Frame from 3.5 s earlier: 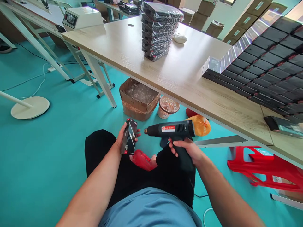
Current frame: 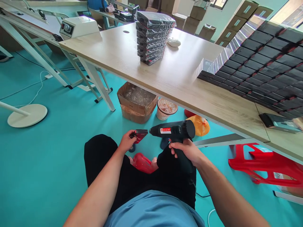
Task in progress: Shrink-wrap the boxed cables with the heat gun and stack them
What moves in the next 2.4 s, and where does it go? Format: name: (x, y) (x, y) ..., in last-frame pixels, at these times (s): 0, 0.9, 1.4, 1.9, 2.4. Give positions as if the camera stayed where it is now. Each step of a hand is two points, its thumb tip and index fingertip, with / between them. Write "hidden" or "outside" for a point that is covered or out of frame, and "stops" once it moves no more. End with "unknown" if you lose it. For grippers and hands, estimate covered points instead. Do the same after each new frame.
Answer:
black heat gun: (175, 131) (174, 128) (174, 128) (164, 143) (170, 146)
black boxed cable in film: (140, 135) (140, 135) (136, 137) (131, 137) (130, 137)
left hand: (138, 137)/(137, 132) (136, 137)/(136, 132) (135, 135)/(135, 132) (127, 131)/(130, 131) (125, 131)/(128, 131)
right hand: (167, 144)/(166, 143) (166, 142)/(166, 141) (168, 141)/(168, 140) (164, 160)/(163, 158) (164, 165)/(164, 164)

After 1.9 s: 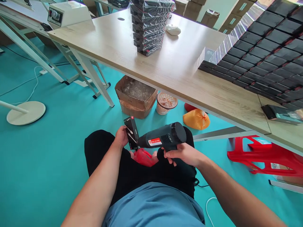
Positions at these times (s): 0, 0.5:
black heat gun: (165, 137) (170, 140)
right hand: (165, 155)/(164, 152) (165, 159)/(164, 158)

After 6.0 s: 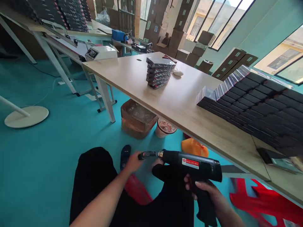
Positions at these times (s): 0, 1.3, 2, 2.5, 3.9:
black heat gun: (196, 167) (188, 162) (188, 176) (186, 175) (163, 151)
black boxed cable in film: (149, 154) (151, 162) (139, 151) (140, 152) (139, 159)
left hand: (146, 159)/(146, 155) (148, 167)/(147, 163) (139, 149)/(140, 152) (138, 144)/(144, 148) (138, 145)/(144, 151)
right hand: (194, 180)/(187, 175) (186, 176)/(183, 174) (190, 194)/(182, 190) (186, 191)/(179, 186) (160, 171)/(161, 171)

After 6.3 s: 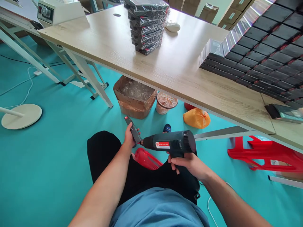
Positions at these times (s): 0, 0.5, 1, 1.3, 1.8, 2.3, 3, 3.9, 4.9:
black heat gun: (172, 143) (185, 136) (175, 134) (186, 129) (183, 129) (163, 138) (174, 132) (172, 117) (168, 140)
black boxed cable in film: (134, 131) (141, 133) (142, 132) (142, 133) (143, 136) (141, 133) (138, 129) (142, 133) (140, 130)
left hand: (131, 123)/(136, 125) (135, 125)/(145, 126) (136, 126)/(144, 126) (137, 126)/(146, 126) (140, 128)/(148, 129) (139, 127)/(144, 127) (132, 123)/(141, 121) (137, 126)/(142, 128) (135, 124)/(143, 124)
right hand: (169, 159)/(168, 157) (182, 144)/(178, 142) (170, 147)/(168, 145) (182, 139)/(178, 137) (179, 141)/(176, 139) (166, 153)/(169, 154) (169, 151)/(169, 151) (166, 133)/(167, 133) (169, 156)/(169, 155)

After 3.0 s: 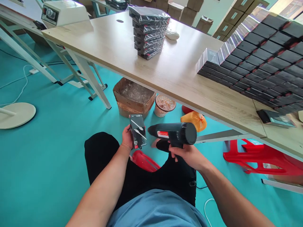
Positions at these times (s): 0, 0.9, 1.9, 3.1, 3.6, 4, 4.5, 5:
black heat gun: (174, 134) (173, 119) (168, 141) (172, 135) (174, 132) (177, 132) (182, 135) (177, 141)
black boxed cable in film: (138, 131) (142, 135) (140, 132) (131, 130) stops
left hand: (132, 125)/(141, 123) (136, 128)/(141, 129) (135, 126)/(143, 126) (125, 124)/(131, 123) (125, 124)/(130, 125) unknown
right hand: (169, 152)/(170, 152) (167, 134)/(167, 135) (169, 157)/(170, 156) (165, 151)/(164, 149) (166, 147)/(165, 148) (169, 145)/(167, 145) (179, 147)/(174, 144) (176, 155)/(172, 151)

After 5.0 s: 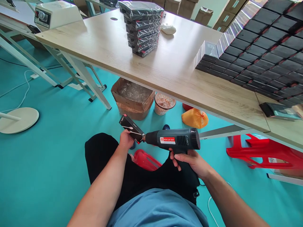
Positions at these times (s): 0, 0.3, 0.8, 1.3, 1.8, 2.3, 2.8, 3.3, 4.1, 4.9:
black heat gun: (175, 139) (172, 138) (171, 117) (165, 134) (175, 145) (183, 133) (182, 130) (163, 137) (163, 121) (165, 143)
black boxed cable in film: (132, 129) (134, 129) (139, 135) (136, 134) (132, 131) (136, 132) (139, 136) (139, 134) hidden (134, 129)
left hand: (131, 132)/(131, 128) (133, 133)/(133, 129) (136, 136)/(135, 132) (135, 135)/(134, 132) (128, 123)/(133, 127) (131, 127)/(142, 125) (135, 128)/(145, 130) (137, 129)/(143, 129) unknown
right hand: (174, 154)/(170, 150) (170, 153)/(166, 149) (168, 131)/(167, 130) (167, 152)/(167, 148) (177, 161)/(172, 157) (182, 143)/(177, 140) (180, 137)/(178, 136) (164, 154)/(164, 152) (162, 140)/(164, 140) (165, 160)/(165, 158)

